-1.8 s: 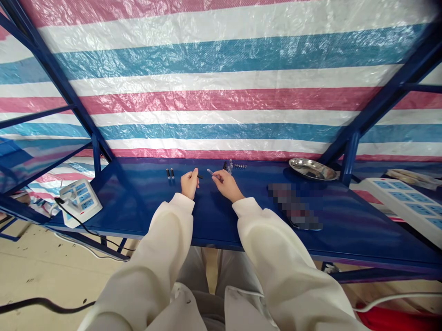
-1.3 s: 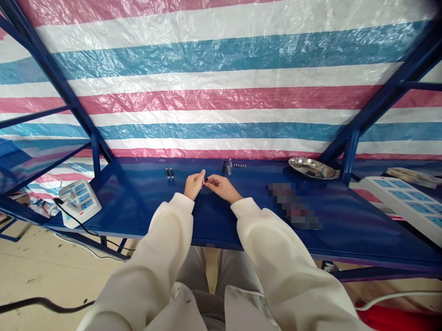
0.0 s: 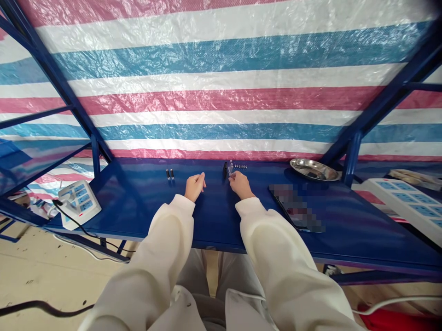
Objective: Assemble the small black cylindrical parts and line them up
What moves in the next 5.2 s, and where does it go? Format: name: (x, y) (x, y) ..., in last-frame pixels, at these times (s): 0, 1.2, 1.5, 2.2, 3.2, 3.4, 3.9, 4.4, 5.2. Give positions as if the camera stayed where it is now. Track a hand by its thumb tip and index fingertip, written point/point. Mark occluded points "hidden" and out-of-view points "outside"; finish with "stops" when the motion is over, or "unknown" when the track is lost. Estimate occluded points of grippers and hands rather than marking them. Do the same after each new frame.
small black cylinder: (172, 173) (172, 173) (179, 174) (198, 178) (210, 176) (207, 174) (202, 176) (203, 175) hidden
small clear cap: (173, 178) hidden hidden (204, 179) (216, 176) (214, 175) (208, 178) (209, 178) (231, 178)
left hand: (204, 172)/(205, 186) (188, 171)/(178, 162) (184, 172)/(169, 165) (195, 168)/(195, 175) (210, 173)/(208, 173) (205, 169)/(203, 177) (202, 168)/(198, 177) (204, 170)/(201, 173) (227, 179)/(225, 179)
right hand: (230, 178)/(230, 177) (229, 179)/(233, 177) (228, 178)/(231, 179) (214, 177)/(216, 181) (216, 172)/(218, 183) (216, 172)/(218, 183) (209, 180)/(210, 181) (213, 183)/(213, 183) (230, 180)/(231, 181)

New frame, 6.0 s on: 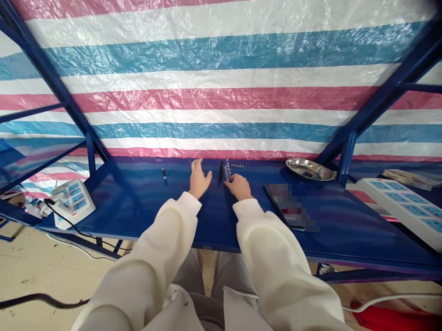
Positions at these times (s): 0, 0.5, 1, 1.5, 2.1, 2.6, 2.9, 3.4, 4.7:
small black cylinder: (164, 173) (165, 171) (193, 173) (207, 175) (206, 176) (204, 177) (201, 175) (201, 175) hidden
small clear cap: (164, 177) (181, 176) (198, 174) (212, 176) (212, 176) (210, 176) (208, 174) (209, 176) (227, 182)
left hand: (210, 173)/(203, 160) (174, 170)/(155, 169) (193, 166)/(192, 168) (206, 177)/(207, 173) (205, 170)/(201, 182) (203, 169)/(196, 181) (200, 167)/(193, 180) (204, 171)/(205, 171) (222, 184)/(217, 180)
right hand: (226, 182)/(230, 180) (222, 182)/(226, 188) (206, 179)/(211, 187) (213, 171)/(212, 180) (213, 172)/(214, 184) (213, 174)/(213, 184) (212, 177)/(209, 177) (209, 178)/(207, 179) (227, 184)/(230, 183)

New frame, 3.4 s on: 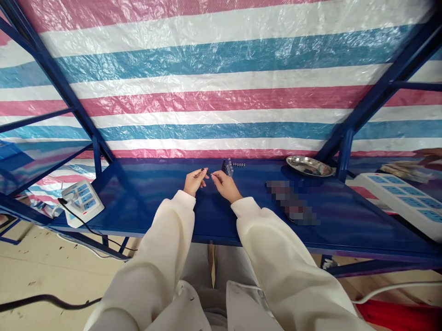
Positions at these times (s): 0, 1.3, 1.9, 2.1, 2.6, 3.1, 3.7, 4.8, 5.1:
small black cylinder: (205, 174) hidden hidden hidden (212, 177) (212, 178) (210, 181) (164, 169) (162, 172)
small clear cap: (212, 175) (230, 180) (231, 180) (230, 180) (219, 178) (219, 180) (216, 182) hidden hidden
left hand: (208, 169)/(208, 170) (225, 182)/(220, 179) (220, 180)/(223, 180) (219, 179)/(220, 180) (206, 178)/(208, 177) (206, 177)/(208, 176) (214, 182)/(214, 180) (168, 171)/(167, 173) (165, 177)/(164, 178)
right hand: (213, 177)/(210, 177) (230, 182)/(232, 182) (230, 183)/(232, 182) (230, 183)/(232, 182) (222, 184)/(222, 185) (221, 185)/(221, 186) (218, 184)/(218, 183) (216, 180)/(211, 175) (218, 178)/(214, 175)

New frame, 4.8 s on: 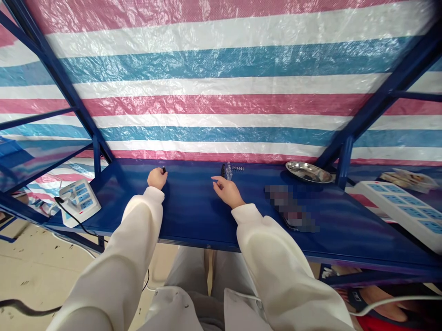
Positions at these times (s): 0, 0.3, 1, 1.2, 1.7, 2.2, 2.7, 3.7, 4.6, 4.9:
small clear cap: hidden hidden hidden hidden hidden (230, 181) (229, 181) (212, 179) (211, 182) (211, 183)
left hand: (167, 173)/(166, 175) (164, 179)/(163, 180) (204, 183)/(204, 177) (222, 187)/(224, 173) (221, 185)/(224, 178) (208, 177)/(207, 176) (202, 176)/(200, 183) (201, 176)/(201, 175) (206, 181)/(207, 181) (202, 180)/(203, 181)
right hand: (214, 183)/(210, 178) (217, 181)/(213, 178) (232, 185)/(234, 182) (230, 185)/(232, 183) (229, 184)/(231, 183) (229, 184)/(230, 183) (229, 183)/(230, 183) (215, 184)/(215, 183) (212, 185)/(212, 184) (210, 186)/(210, 184)

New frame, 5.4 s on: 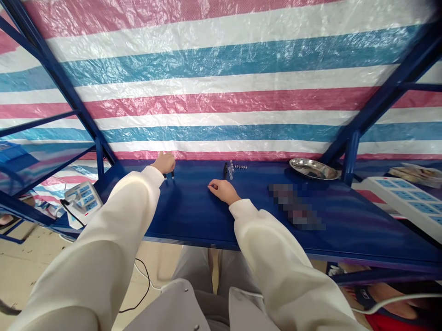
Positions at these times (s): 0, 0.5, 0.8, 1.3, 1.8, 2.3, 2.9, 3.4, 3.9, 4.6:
small black cylinder: hidden hidden hidden hidden hidden hidden hidden (215, 175) (204, 176) (209, 176)
small clear cap: hidden hidden hidden hidden hidden hidden hidden hidden (229, 178) (218, 179)
left hand: (170, 168)/(172, 170) (167, 166)/(168, 170) (166, 166)/(167, 170) (166, 167)/(167, 171) (165, 168)/(167, 171) (185, 166)/(190, 160) (221, 183)/(228, 170) (217, 175)/(216, 175) (205, 176)/(205, 176) (207, 175)/(206, 175)
right hand: (210, 187)/(209, 188) (210, 187)/(209, 188) (210, 187)/(209, 188) (210, 187)/(209, 188) (210, 186)/(209, 188) (218, 175)/(217, 177) (233, 181)/(235, 177) (232, 180)/(233, 178) (228, 180)/(228, 181) (217, 183)/(218, 185)

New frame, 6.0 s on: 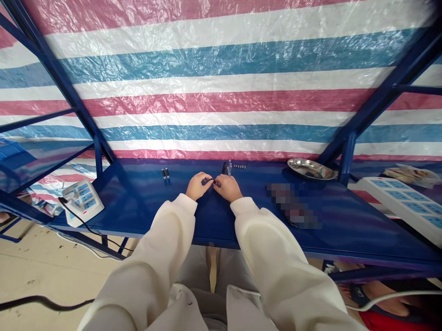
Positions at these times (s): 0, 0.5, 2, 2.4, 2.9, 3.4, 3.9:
small black cylinder: (209, 179) (198, 170) (171, 173) stops
small black cylinder: hidden hidden hidden hidden hidden (219, 173) (203, 175)
small clear cap: (214, 182) (200, 174) (171, 177) stops
left hand: (212, 181)/(212, 181) (197, 170)/(197, 170) (169, 170)/(169, 170) (186, 165)/(189, 161) (221, 176)/(224, 164) (219, 172)/(219, 172) (204, 175)/(204, 174)
right hand: (215, 184)/(216, 186) (211, 183)/(210, 179) (215, 181)/(214, 182) (225, 181)/(225, 181) (227, 181)/(228, 178) (225, 181)/(225, 177) (222, 180)/(226, 172)

